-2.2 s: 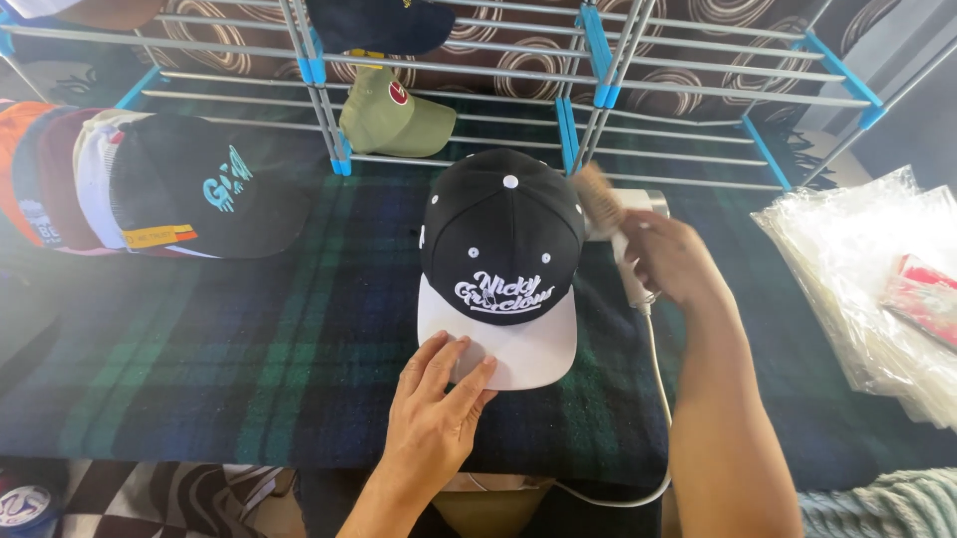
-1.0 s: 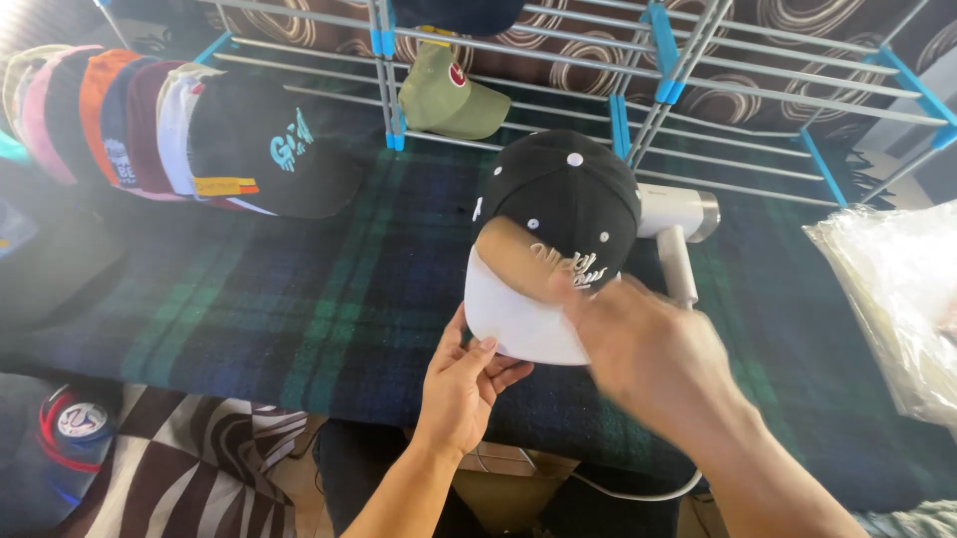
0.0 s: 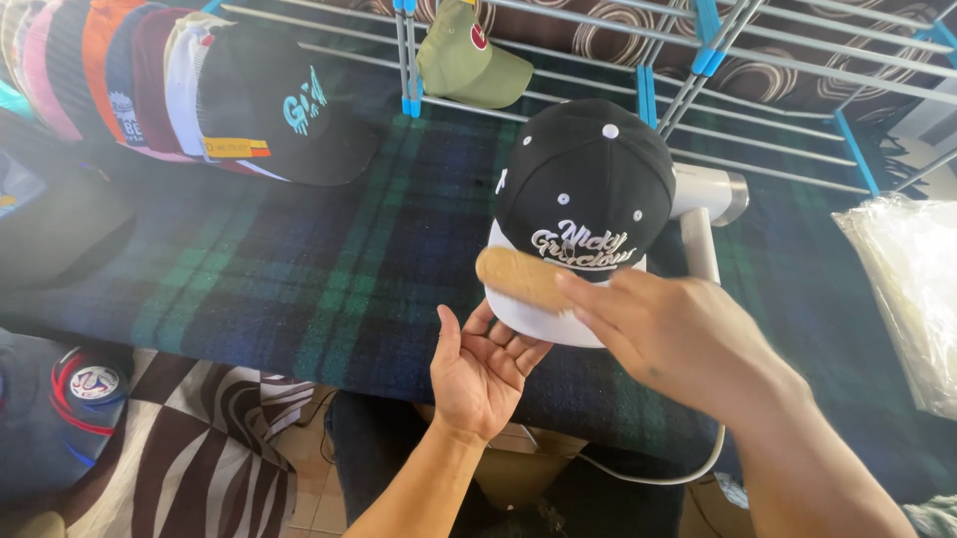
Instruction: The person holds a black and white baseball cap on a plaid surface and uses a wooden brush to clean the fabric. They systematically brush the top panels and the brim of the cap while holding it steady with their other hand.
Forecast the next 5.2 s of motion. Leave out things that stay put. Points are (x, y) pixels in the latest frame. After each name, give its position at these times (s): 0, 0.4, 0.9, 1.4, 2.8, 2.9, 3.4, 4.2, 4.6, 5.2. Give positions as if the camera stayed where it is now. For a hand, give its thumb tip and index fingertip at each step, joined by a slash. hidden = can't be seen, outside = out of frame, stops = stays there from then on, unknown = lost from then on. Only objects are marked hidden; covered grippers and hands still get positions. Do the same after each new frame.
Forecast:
wooden cleaning brush: (526, 279) (559, 283) (667, 290) (615, 338) (535, 339) (548, 268) (534, 235) (637, 92) (640, 63) (617, 85)
left hand: (439, 306)/(506, 288) (441, 305)/(505, 287) (497, 316)/(499, 292) (501, 315)/(503, 292) (490, 313)/(505, 292) (470, 308)/(508, 292) (513, 306)/(519, 287) stops
right hand: (592, 326)/(561, 281) (613, 339)/(586, 299) (701, 349)/(687, 316) (672, 389)/(652, 352) (602, 372)/(577, 333) (601, 324)/(577, 285) (620, 256)/(620, 249) (708, 112)/(685, 84) (672, 55)/(657, 55) (658, 97)/(645, 103)

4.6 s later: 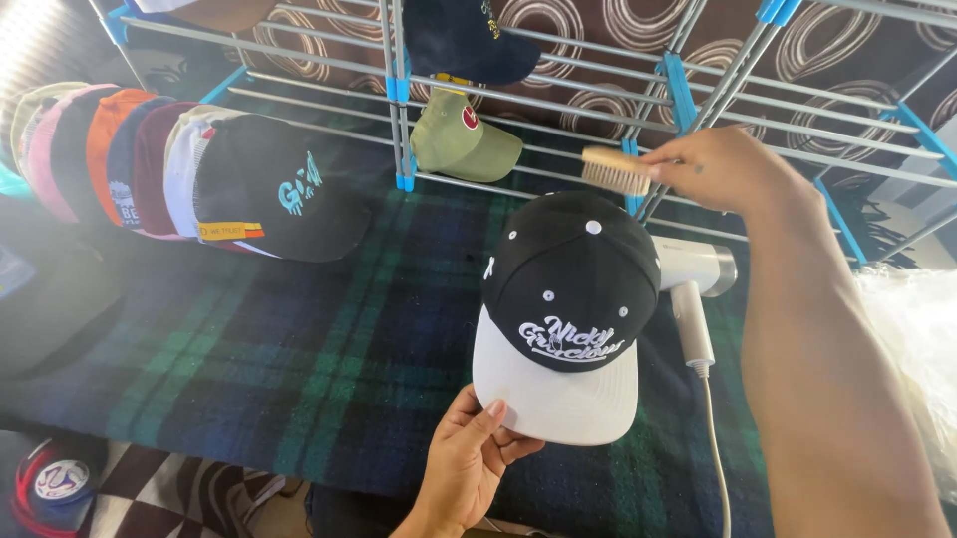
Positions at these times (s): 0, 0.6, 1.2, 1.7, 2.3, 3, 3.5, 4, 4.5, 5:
wooden cleaning brush: (619, 169) (600, 181) hidden hidden (665, 177) (673, 195) (669, 271) (656, 306) (660, 299) (683, 291)
right hand: (649, 165)/(635, 161) (640, 195)/(628, 197) (644, 232)/(647, 245) (644, 254)/(659, 275) (689, 222)/(675, 203) (704, 228)/(691, 220) (689, 272)/(684, 284) (723, 322)/(667, 316) (678, 304)/(673, 303) (717, 318)/(697, 307)

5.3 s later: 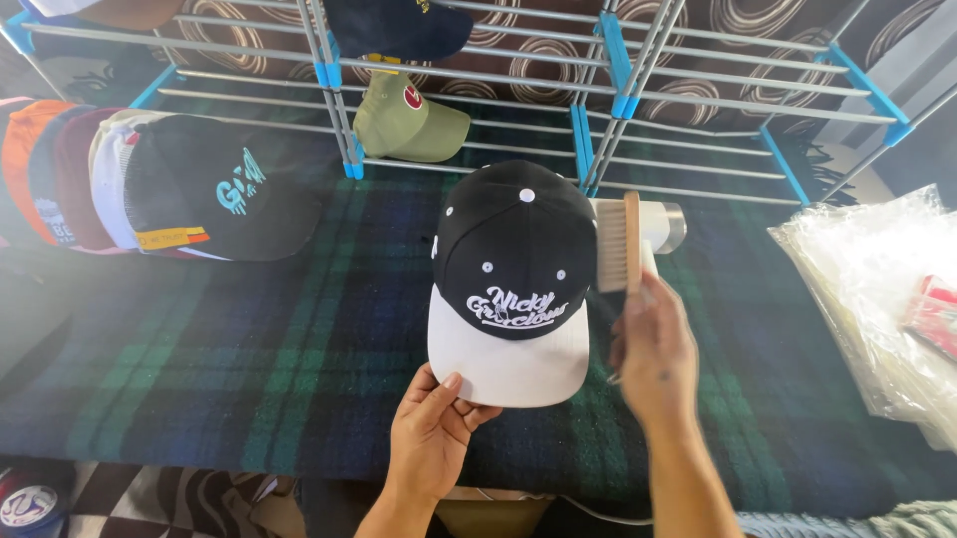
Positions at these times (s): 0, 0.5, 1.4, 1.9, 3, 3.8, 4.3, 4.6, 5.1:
wooden cleaning brush: (622, 248) (575, 193) (605, 242) (620, 266) (626, 247) (608, 239) (558, 140) (511, 154) (476, 69)
left hand: (454, 375)/(458, 357) (455, 375)/(457, 357) (457, 375)/(461, 359) (455, 375)/(457, 360) (456, 375)/(457, 362) (455, 374)/(456, 358) (457, 371)/(461, 357) (458, 368)/(460, 352) (423, 277)/(409, 228)
right hand: (639, 302)/(638, 275) (630, 236)/(621, 211) (617, 265)/(604, 274) (636, 310)/(637, 274) (625, 313)/(630, 281) (621, 231)/(597, 234) (621, 164)/(607, 148) (561, 157)/(554, 164) (546, 160)/(549, 117)

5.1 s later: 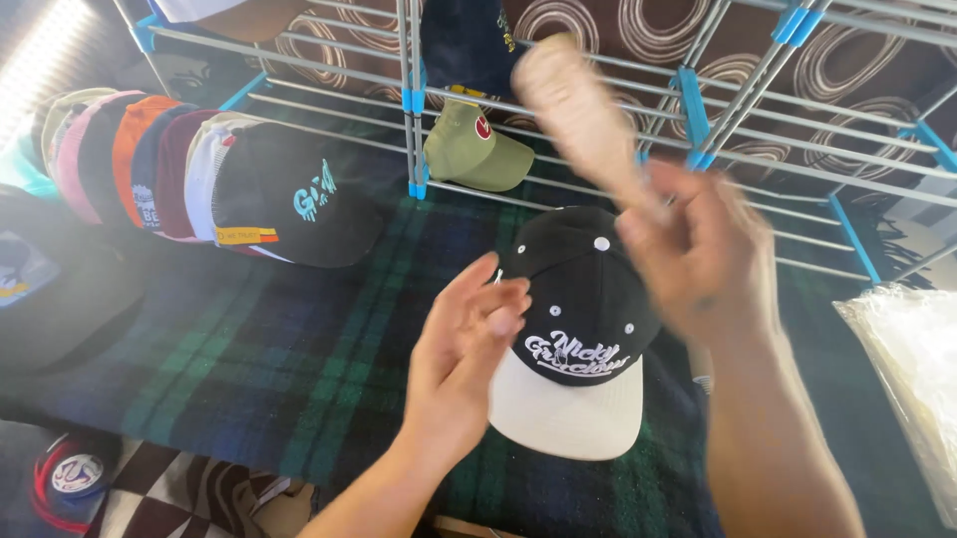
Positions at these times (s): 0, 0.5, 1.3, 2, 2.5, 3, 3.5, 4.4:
wooden cleaning brush: (583, 123) (596, 206) (588, 210) (520, 229) (487, 294) (470, 307) (480, 283) (522, 184)
left hand: (505, 319)/(493, 266) (544, 228)/(564, 210) (535, 220)/(547, 218) (485, 280)/(487, 245) (475, 346)/(470, 320) (455, 341)/(453, 315) (461, 296)/(464, 278) (477, 221)/(481, 216)
right hand: (640, 218)/(649, 176) (559, 368)/(560, 335) (639, 285)/(654, 248) (649, 293)/(659, 255) stops

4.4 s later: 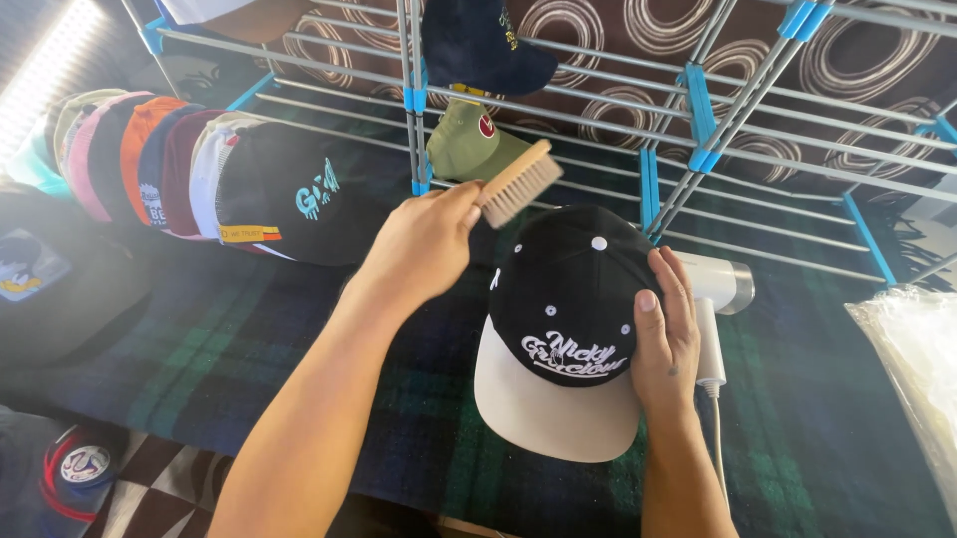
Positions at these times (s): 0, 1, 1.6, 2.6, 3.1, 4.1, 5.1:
wooden cleaning brush: (517, 182) (527, 248) (543, 210) (610, 224) (470, 235) (473, 281) (645, 208)
left hand: (472, 220)/(477, 214) (449, 294)/(484, 263) (523, 216)/(524, 224) (535, 224)/(570, 211) (438, 269)/(447, 252) (446, 343)/(439, 307) (558, 418)/(536, 362)
right hand: (642, 293)/(653, 253) (646, 298)/(662, 258) (661, 297)/(674, 259) (661, 296)/(673, 257) (661, 298)/(671, 259) (676, 319)/(697, 292) (687, 279)/(687, 228)

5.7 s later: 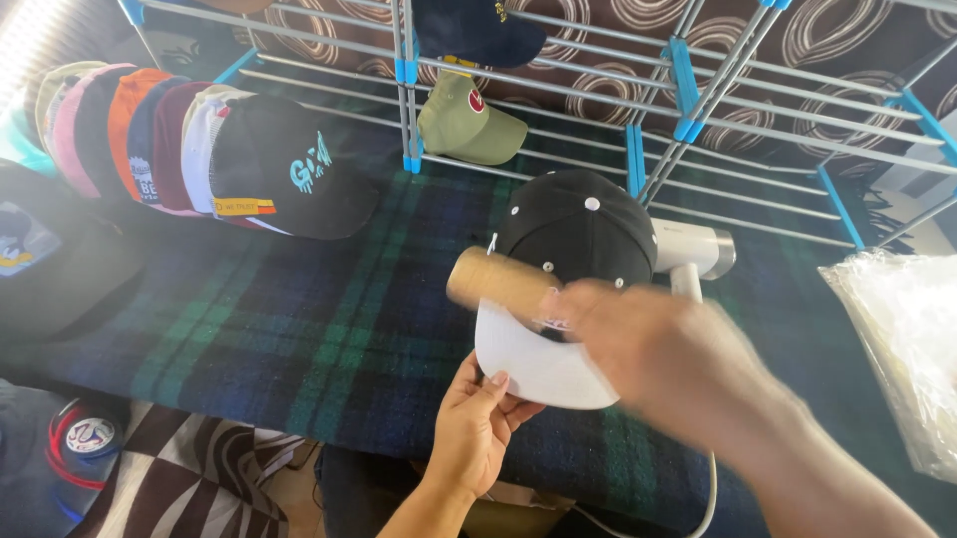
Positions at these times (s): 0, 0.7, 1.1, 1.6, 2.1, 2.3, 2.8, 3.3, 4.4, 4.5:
wooden cleaning brush: (502, 284) (513, 258) (497, 365) (581, 314) (507, 336) (482, 294) (515, 327) (666, 359) (504, 387) (472, 423)
left hand: (503, 370)/(506, 340) (501, 371)/(504, 340) (500, 372)/(502, 343) (500, 372)/(501, 340) (472, 361)/(503, 340) (442, 359)/(503, 335) (421, 359)/(498, 334) (485, 367)/(489, 337) (454, 358)/(501, 348) (428, 353)/(502, 342)
right hand: (608, 326)/(564, 299) (608, 317)/(566, 278) (614, 378)/(560, 349) (653, 373)/(647, 351) (585, 388)/(552, 356) (550, 346)/(532, 336) (586, 379)/(556, 344) (718, 420)/(701, 390) (572, 432)/(554, 415) (555, 448)/(530, 426)

